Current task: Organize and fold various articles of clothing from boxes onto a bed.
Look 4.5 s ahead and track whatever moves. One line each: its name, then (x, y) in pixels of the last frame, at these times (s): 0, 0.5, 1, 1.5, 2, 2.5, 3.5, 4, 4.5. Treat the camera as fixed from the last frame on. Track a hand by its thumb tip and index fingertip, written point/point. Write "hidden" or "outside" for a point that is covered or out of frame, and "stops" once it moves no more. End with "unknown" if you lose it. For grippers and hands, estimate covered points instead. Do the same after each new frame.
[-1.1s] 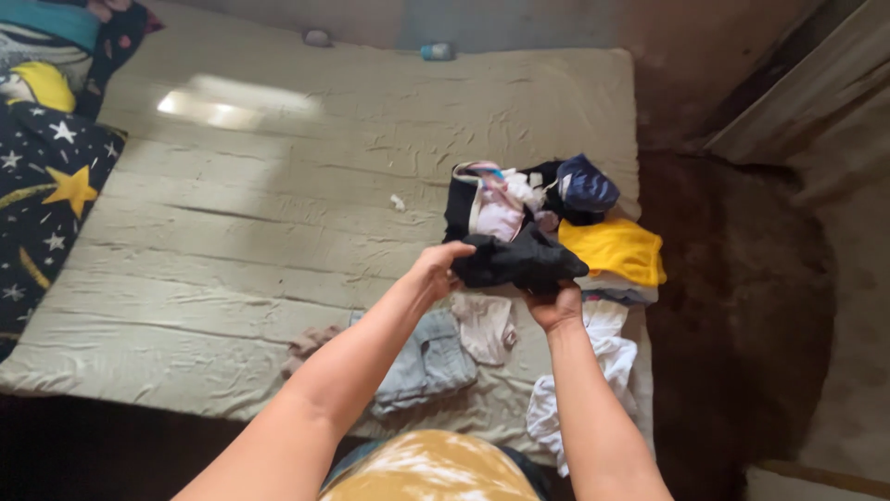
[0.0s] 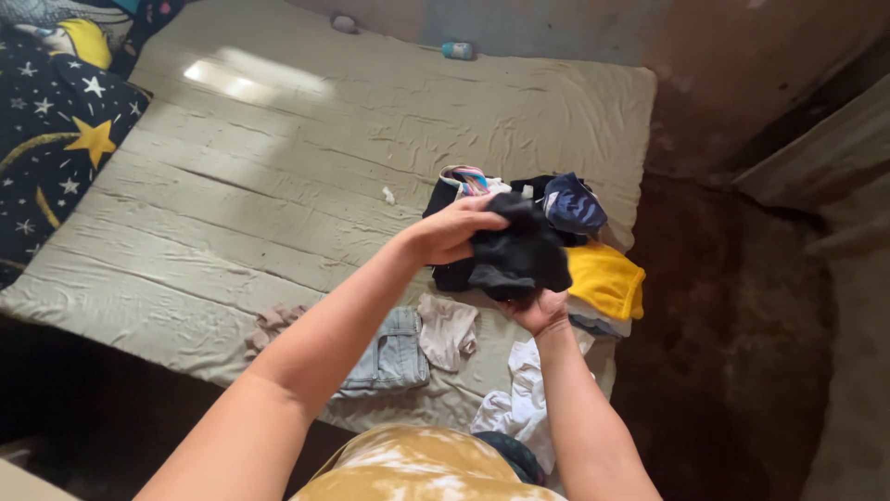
small black garment: (519, 250) (475, 256) (458, 249) (459, 229) (442, 246) (488, 264) (372, 269) stops
pale pink underwear: (449, 331) (449, 331) (449, 331) (449, 331) (449, 331) (449, 331) (443, 339) (423, 290) (402, 310)
left hand: (504, 225)/(521, 212) (447, 224)/(452, 219) (417, 221)/(412, 223) (441, 206)/(448, 212) (430, 233)/(435, 226) (472, 263)/(475, 252) (363, 279)/(357, 273) (395, 297)/(391, 293) (381, 311)/(388, 300)
right hand: (547, 256)/(513, 246) (520, 258)/(506, 245) (495, 240)/(501, 232) (449, 215)/(427, 221) (460, 245)/(473, 230) (506, 266)/(504, 261) (457, 341)/(477, 342) (434, 301)/(437, 288) (423, 351)/(417, 341)

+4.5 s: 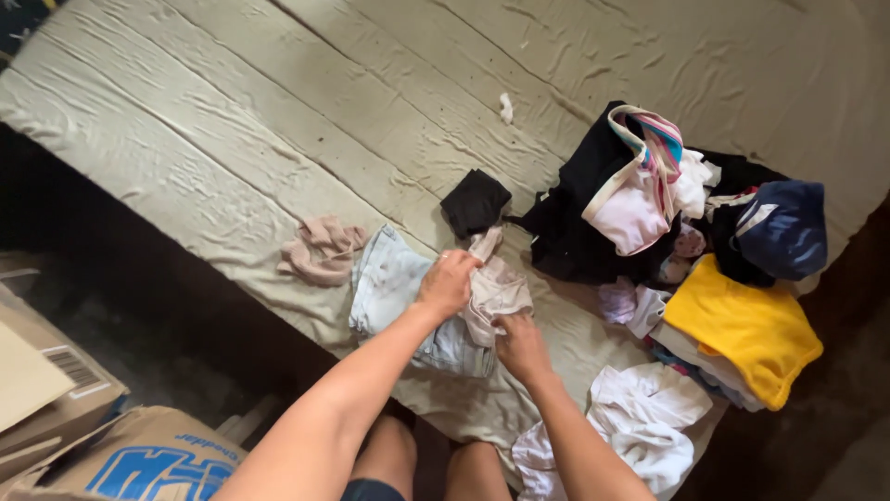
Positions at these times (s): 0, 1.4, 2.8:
pale pink underwear: (494, 292) (440, 318) (436, 311)
left hand: (464, 278)/(477, 267) (352, 343)/(365, 338) (414, 327)/(413, 310)
right hand: (498, 339)/(494, 324) (521, 341)/(521, 341) (453, 338)/(461, 312)

